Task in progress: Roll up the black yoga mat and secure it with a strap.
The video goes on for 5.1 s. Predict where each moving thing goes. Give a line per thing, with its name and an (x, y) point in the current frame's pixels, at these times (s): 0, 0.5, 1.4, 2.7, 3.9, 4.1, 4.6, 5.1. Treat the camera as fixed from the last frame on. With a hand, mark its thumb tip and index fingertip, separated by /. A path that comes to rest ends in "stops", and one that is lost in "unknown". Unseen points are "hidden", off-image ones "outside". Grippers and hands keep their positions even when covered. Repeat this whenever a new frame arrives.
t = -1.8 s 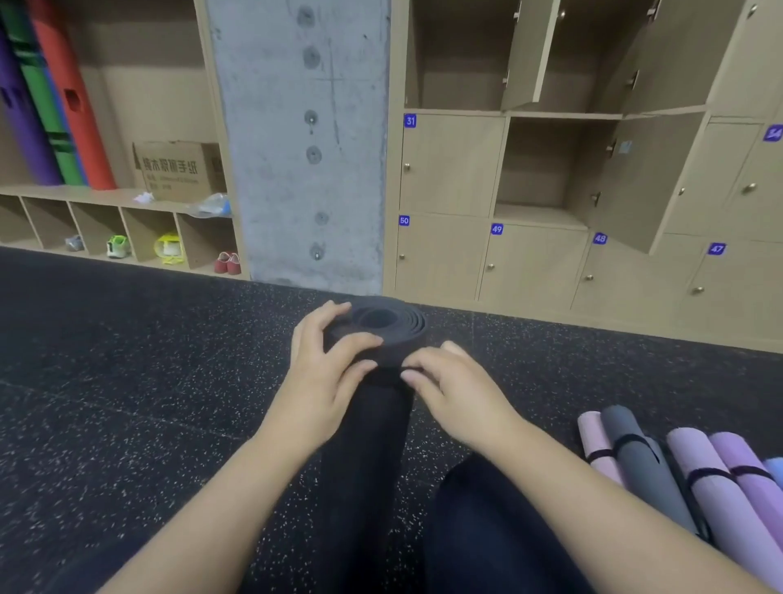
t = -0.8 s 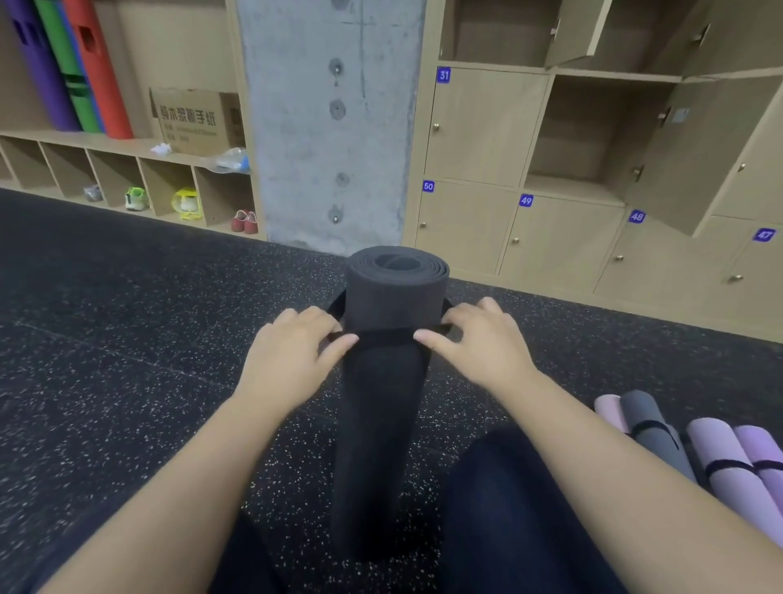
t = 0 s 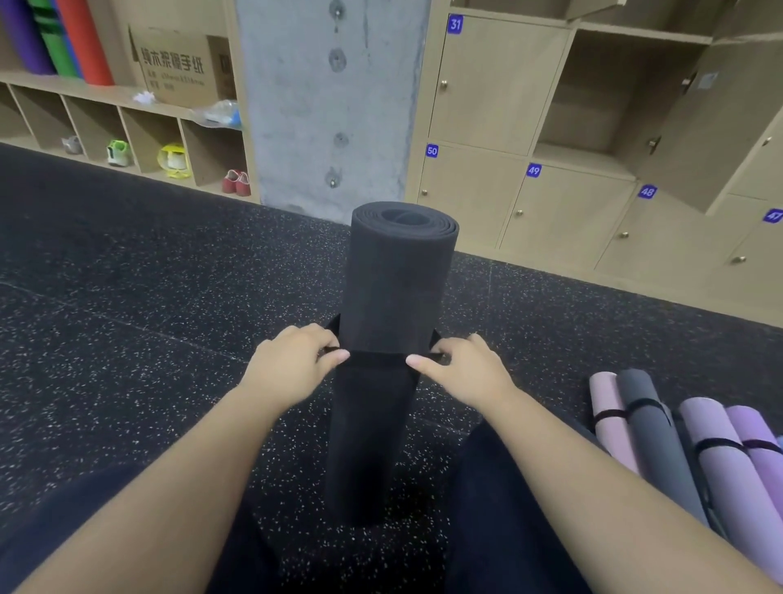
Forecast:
black rolled yoga mat: (376, 374) (376, 374) (399, 389) (449, 269) (401, 171) (386, 76) outside outside
black elastic strap: (377, 360) (377, 362) (392, 380) (392, 380) (400, 228) (384, 154) outside outside
left hand: (345, 345)/(335, 349) (344, 352)/(339, 356) (416, 347)/(359, 268) (452, 230)/(455, 185) (398, 166)/(401, 157) (389, 86)/(391, 74) outside outside
right hand: (407, 354)/(427, 350) (404, 358)/(418, 360) (419, 299)/(466, 221) (459, 210)/(465, 194) (405, 167)/(405, 159) (401, 88)/(400, 82) outside outside

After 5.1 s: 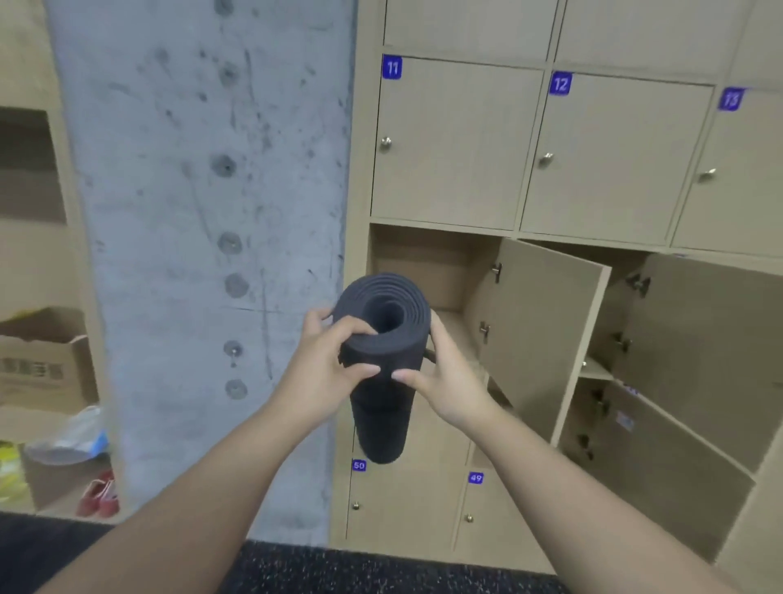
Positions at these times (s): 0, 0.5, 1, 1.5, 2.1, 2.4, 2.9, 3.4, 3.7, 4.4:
black rolled yoga mat: (382, 374) (408, 260) (403, 288) (406, 301) (418, 314) (416, 315) (414, 291) (414, 279) (415, 282) (413, 270)
black elastic strap: (382, 408) (397, 334) (403, 304) (406, 289) (417, 311) (416, 311) (410, 292) (407, 286) (407, 291) hidden
left hand: (377, 365)/(379, 336) (411, 297)/(405, 275) (400, 317)/(394, 289) (391, 317)/(386, 302) (420, 325)/(408, 315) (418, 326)/(408, 312) (408, 315)/(404, 288) (410, 310)/(407, 280) (409, 310)/(400, 284) (415, 292)/(414, 282)
right hand: (394, 371)/(407, 306) (428, 297)/(442, 240) (412, 312)/(426, 280) (416, 336)/(410, 314) (416, 318)/(429, 318) (410, 312)/(429, 313) (403, 297)/(425, 288) (412, 291)/(419, 282) (418, 299)/(419, 291) (432, 298)/(430, 293)

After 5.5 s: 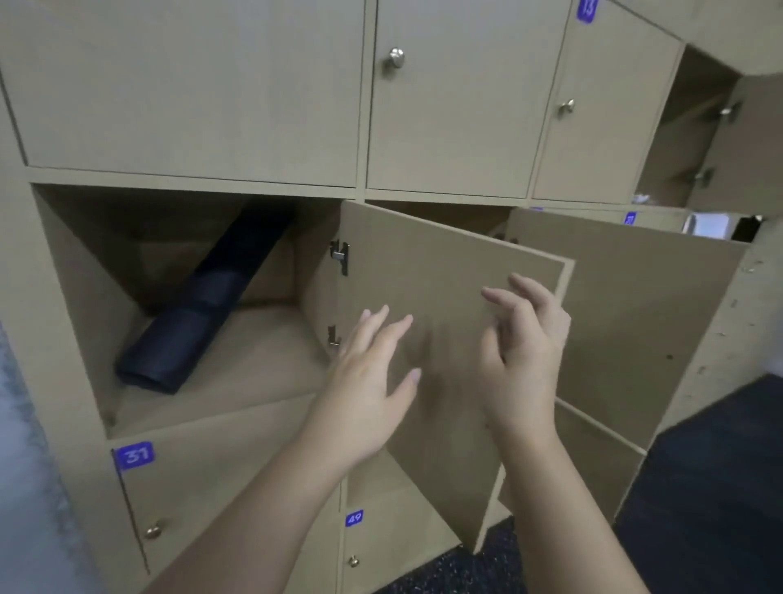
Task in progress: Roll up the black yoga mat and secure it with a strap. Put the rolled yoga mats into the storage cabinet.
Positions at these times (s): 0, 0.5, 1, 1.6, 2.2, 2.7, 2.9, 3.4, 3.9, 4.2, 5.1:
wooden locker door number 30: (440, 355) (407, 355) (319, 359) (258, 326) (270, 305) (236, 300) stops
left hand: (417, 363)/(414, 307) (523, 421)/(524, 343) (327, 465)/(311, 392) (118, 418)/(96, 372) (132, 390)/(107, 332) (192, 365)/(178, 334) (272, 388)/(265, 357) (541, 569)/(537, 519) outside outside outside
right hand: (499, 324)/(481, 294) (552, 343)/(557, 290) (369, 377)/(340, 348) (174, 384)/(141, 342) (183, 364)/(159, 329) (235, 378)/(227, 342) (308, 397)/(314, 364) outside/(634, 568) outside outside outside

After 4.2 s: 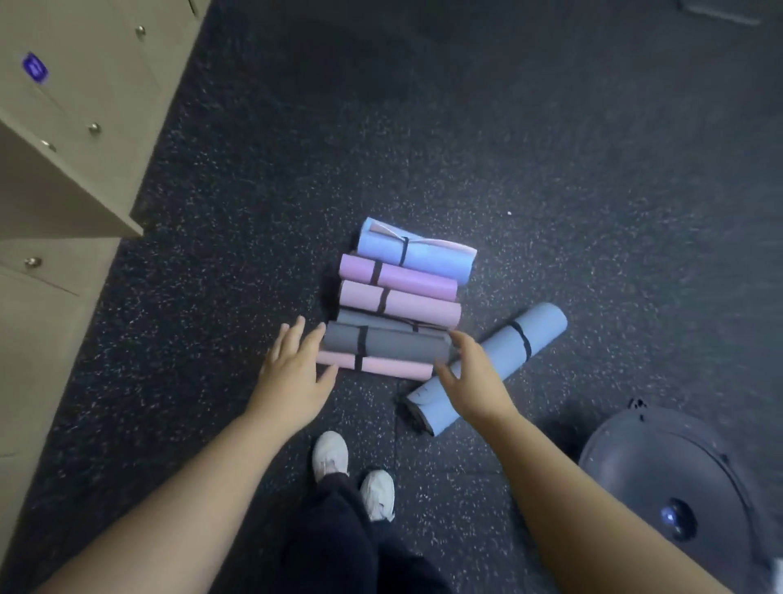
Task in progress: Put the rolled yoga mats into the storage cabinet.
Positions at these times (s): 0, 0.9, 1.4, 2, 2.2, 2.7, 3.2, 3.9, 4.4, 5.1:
light blue rolled yoga mat with logo: (492, 365) (492, 365) (492, 365) (485, 367) (477, 366) (448, 388) outside hidden hidden hidden
left hand: (332, 361)/(319, 318) (415, 393)/(402, 379) (420, 403)/(401, 399) (432, 394)/(413, 387) (429, 382)/(408, 372) (427, 354)/(385, 319) (136, 445)/(19, 371) unknown
right hand: (438, 362)/(451, 330) (466, 388)/(463, 371) (458, 403)/(443, 381) (454, 398)/(440, 372) (451, 394)/(435, 363) (430, 355)/(401, 307) (208, 416)/(21, 333) unknown

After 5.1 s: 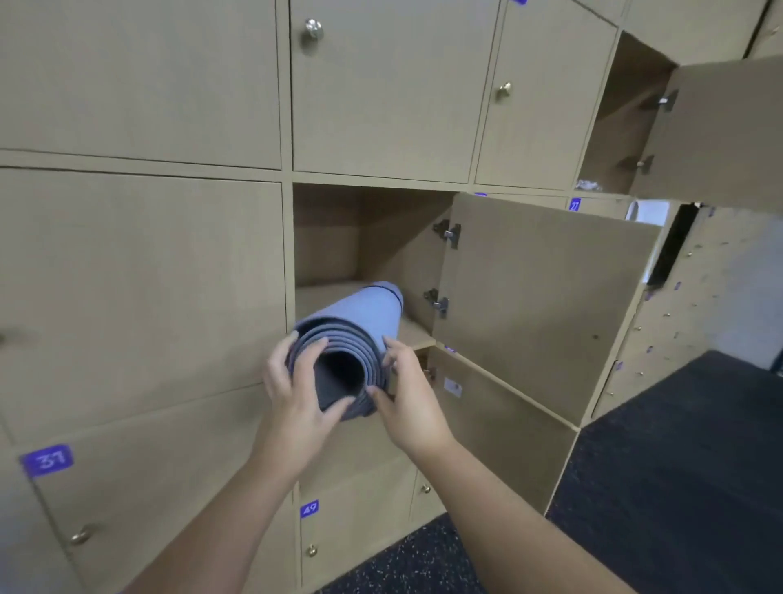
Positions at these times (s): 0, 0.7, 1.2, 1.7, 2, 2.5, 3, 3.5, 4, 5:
light blue rolled yoga mat with logo: (355, 333) (357, 317) (350, 322) (353, 320) (356, 290) (347, 276) (344, 277) (332, 271) (333, 269) (322, 278)
left hand: (349, 402)/(323, 336) (369, 352)/(365, 333) (368, 327)/(349, 310) (365, 317)/(341, 298) (363, 304)/(349, 276) (349, 291)/(345, 260) (356, 324)/(320, 283) (335, 318)/(322, 275) (345, 313)/(335, 288) (592, 247)/(609, 209)
right hand: (374, 388)/(380, 368) (375, 339)/(372, 335) (365, 330)/(364, 318) (366, 326)/(368, 314) (365, 307)/(371, 292) (353, 297)/(359, 277) (347, 299)/(357, 283) (333, 305)/(347, 285) (365, 304)/(373, 287) (600, 281)/(598, 254)

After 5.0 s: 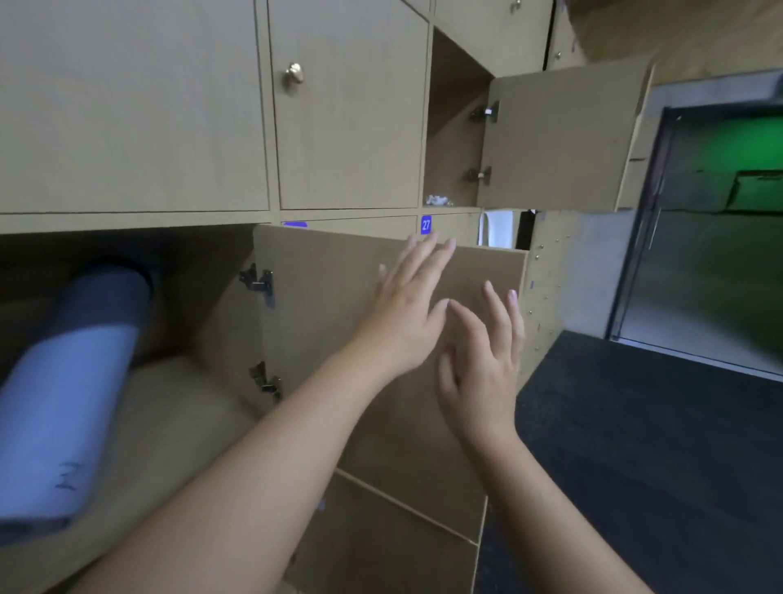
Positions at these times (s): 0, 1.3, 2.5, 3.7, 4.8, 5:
wooden locker door number 29: (385, 374) (267, 382) (217, 366) hidden hidden hidden
left hand: (440, 293)/(452, 232) outside outside outside outside outside
right hand: (461, 345)/(452, 302) outside/(12, 493) outside outside outside outside

